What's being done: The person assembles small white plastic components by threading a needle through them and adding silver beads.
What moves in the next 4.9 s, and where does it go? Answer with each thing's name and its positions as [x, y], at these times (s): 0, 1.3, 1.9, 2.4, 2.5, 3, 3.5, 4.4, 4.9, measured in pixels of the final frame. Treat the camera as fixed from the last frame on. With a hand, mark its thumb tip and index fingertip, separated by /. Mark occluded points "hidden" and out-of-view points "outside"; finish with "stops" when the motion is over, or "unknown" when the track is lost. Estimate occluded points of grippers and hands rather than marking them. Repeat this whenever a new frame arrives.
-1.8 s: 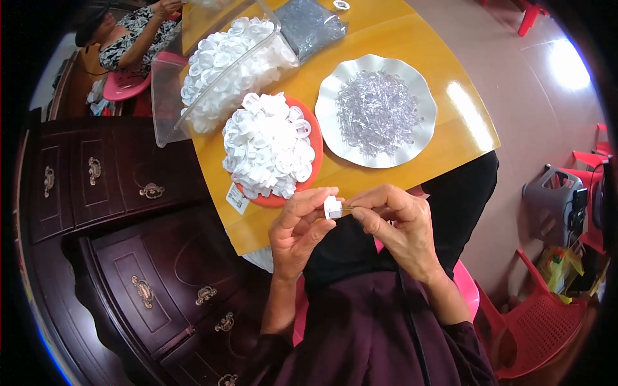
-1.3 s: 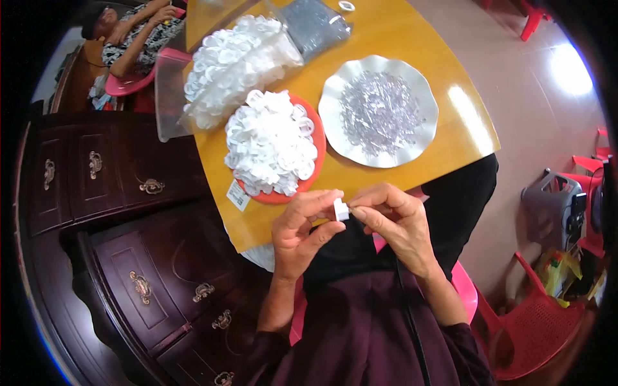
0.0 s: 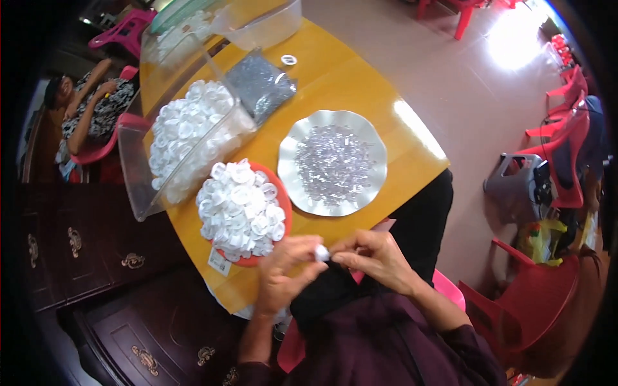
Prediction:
small white plastic component: hidden hidden hidden hidden hidden hidden [267, 249] [293, 246] [298, 249]
thin silver needle: hidden hidden [322, 247] [319, 268] [318, 271] [320, 246] [295, 255] [304, 251] [308, 251]
left hand: [320, 264]/[315, 242] [323, 200]/[323, 186] [313, 251]/[314, 235] [310, 276]/[307, 273] [312, 280]/[308, 275] [257, 219]/[243, 216] [259, 257]/[258, 250] [286, 253]/[285, 252] [295, 256]/[291, 256]
right hand: [338, 255]/[340, 252] [347, 167]/[351, 160] [330, 246]/[325, 230] [327, 264]/[326, 270] [324, 265]/[322, 270] [325, 248]/[324, 246] [303, 263]/[304, 253] [311, 255]/[312, 250] [315, 255]/[319, 248]

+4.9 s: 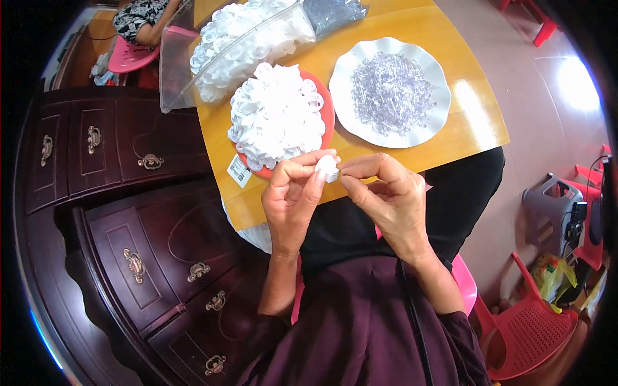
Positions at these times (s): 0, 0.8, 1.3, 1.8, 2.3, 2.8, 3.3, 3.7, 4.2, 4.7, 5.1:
small white plastic component: [327, 169] [344, 177] [354, 189] [270, 74] hidden hidden hidden hidden hidden hidden hidden
thin silver needle: [339, 173] [354, 177] [361, 188] hidden hidden hidden hidden hidden hidden hidden hidden
thin silver needle: hidden hidden hidden hidden hidden [387, 136] [370, 148] [355, 176] [340, 187] [355, 179] [345, 172]
left hand: [322, 175]/[317, 175] [347, 196]/[334, 172] [354, 208]/[348, 182] [268, 87]/[262, 66] [351, 128]/[356, 108] [383, 147]/[387, 129] [368, 157]/[364, 133] [346, 171]/[343, 166] [331, 191]/[326, 183] [298, 145]/[289, 128] [320, 176]/[319, 150]
right hand: [345, 180]/[351, 173] [359, 180]/[363, 175] [365, 189]/[367, 186] [387, 165]/[391, 153] [409, 157]/[407, 149] [420, 135]/[422, 132] [391, 161]/[393, 150] [360, 187]/[366, 170] [347, 189]/[344, 185] [365, 179]/[364, 177] [349, 178]/[351, 166]

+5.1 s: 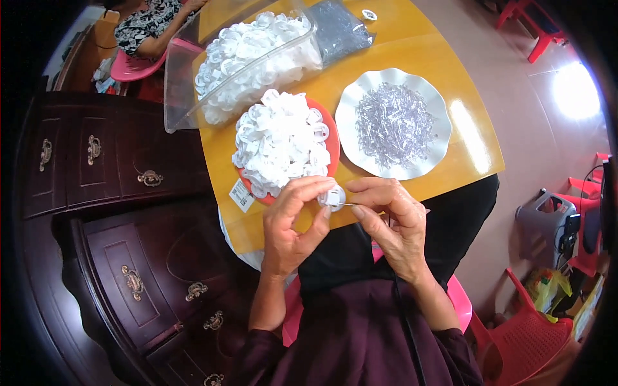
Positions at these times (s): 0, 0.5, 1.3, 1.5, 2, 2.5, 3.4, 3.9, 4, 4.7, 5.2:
small white plastic component: [332, 198] [335, 199] [347, 208] [347, 211] [357, 217] [362, 224] hidden hidden hidden hidden hidden
thin silver needle: [351, 205] [351, 205] [362, 207] [361, 211] [370, 219] [371, 221] hidden hidden hidden hidden hidden
thin silver needle: hidden hidden hidden hidden hidden hidden hidden [371, 166] [371, 167] [366, 196] [362, 219]
left hand: [325, 207]/[325, 182] [330, 205]/[328, 180] [346, 225]/[340, 186] [348, 231]/[344, 195] [353, 236]/[353, 207] [361, 240]/[358, 210] [243, 91]/[239, 61] [369, 175]/[373, 160] [369, 173]/[374, 159] [384, 172]/[387, 155] [354, 225]/[351, 219]
right hand: [354, 210]/[357, 199] [357, 209]/[358, 202] [370, 211]/[371, 204] [371, 214]/[372, 209] [381, 220]/[378, 214] [381, 219]/[379, 220] [391, 159]/[392, 146] [398, 148]/[399, 142] [401, 142]/[401, 133] [398, 156]/[401, 147] [368, 222]/[362, 213]

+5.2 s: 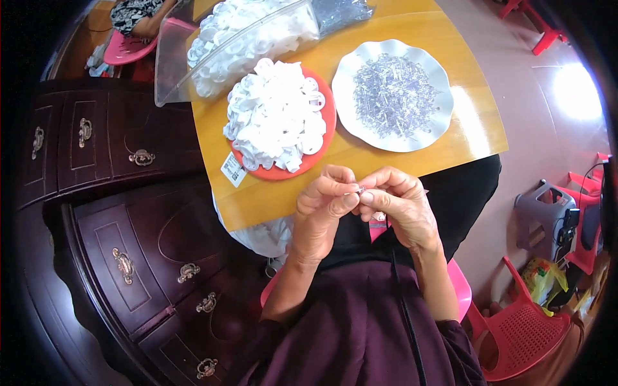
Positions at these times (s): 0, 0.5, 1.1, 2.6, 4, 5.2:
small white plastic component: hidden hidden [326, 182] [330, 179] [344, 177] [351, 154]
thin silver needle: [359, 191] [355, 185] [341, 187] [348, 187] [358, 180] [362, 164]
left hand: [350, 197]/[347, 191] [309, 156]/[302, 149] [321, 191]/[317, 183] [307, 178]/[329, 156] [333, 166]/[347, 159] [349, 163]/[348, 138]
right hand: [366, 195]/[359, 185] [365, 185]/[365, 185] [352, 191]/[349, 186] [353, 194]/[357, 187] [365, 186]/[368, 180] [373, 175]/[378, 167]

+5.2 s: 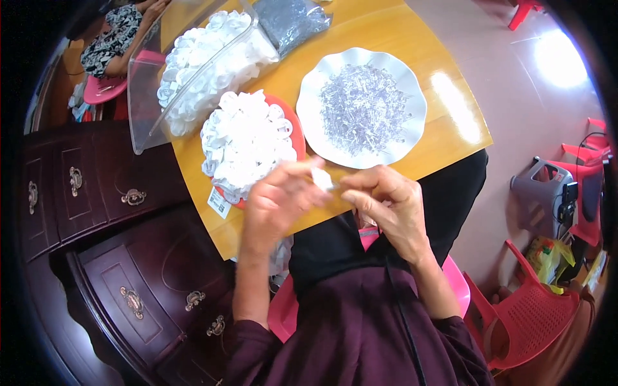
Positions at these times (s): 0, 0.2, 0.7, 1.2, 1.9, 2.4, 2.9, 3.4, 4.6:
small white plastic component: [322, 179] [166, 93] hidden hidden hidden hidden hidden hidden hidden
thin silver needle: hidden hidden hidden hidden [344, 147] [323, 194] [322, 221] [324, 215] [325, 216]
left hand: [320, 190]/[318, 163] [174, 100]/[155, 82] [316, 143]/[318, 120] [361, 132]/[361, 114] [334, 146]/[334, 142] [318, 200]/[312, 183] [313, 216]/[312, 214] [314, 216]/[315, 209] [315, 221]/[312, 216]
right hand: [347, 197]/[352, 188] [390, 157]/[397, 149] [385, 130]/[389, 126] [379, 129]/[385, 125] [352, 160]/[354, 144] [335, 196]/[333, 194] [330, 226]/[337, 219] [332, 219]/[338, 218] [334, 215]/[339, 217]

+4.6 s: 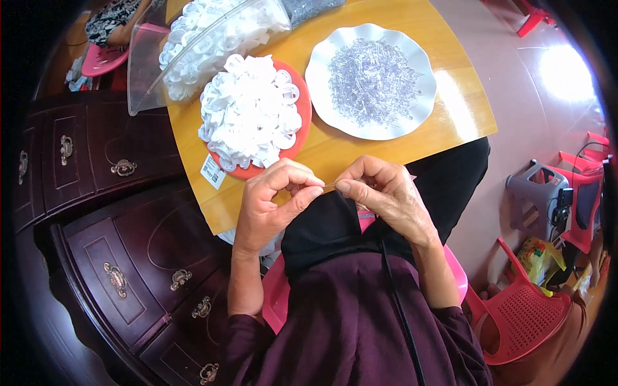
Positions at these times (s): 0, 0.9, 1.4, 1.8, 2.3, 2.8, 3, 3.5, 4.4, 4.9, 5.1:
small white plastic component: hidden hidden hidden hidden hidden hidden hidden [322, 152] [315, 166] [318, 170] [320, 169]
thin silver needle: [329, 185] [333, 202] [339, 191] [342, 192] [342, 195] [345, 180] [350, 176] [349, 158] [330, 178] [331, 182] [334, 181]
left hand: [319, 190]/[316, 185] [324, 201]/[321, 201] [320, 184]/[326, 182] [336, 195]/[335, 190] [332, 196]/[334, 194] [291, 157]/[285, 155] [292, 139]/[289, 125] [321, 165]/[320, 142] [311, 179]/[307, 149] [313, 181]/[310, 150] [315, 181]/[313, 150]
right hand: [339, 185]/[344, 189] [345, 205]/[352, 202] [349, 198]/[357, 196] [347, 201]/[357, 201] [345, 200]/[346, 198] [353, 182]/[355, 185] [358, 179]/[359, 181] [355, 167]/[358, 162] [337, 186]/[342, 178] [339, 190]/[345, 183] [341, 188]/[348, 181]

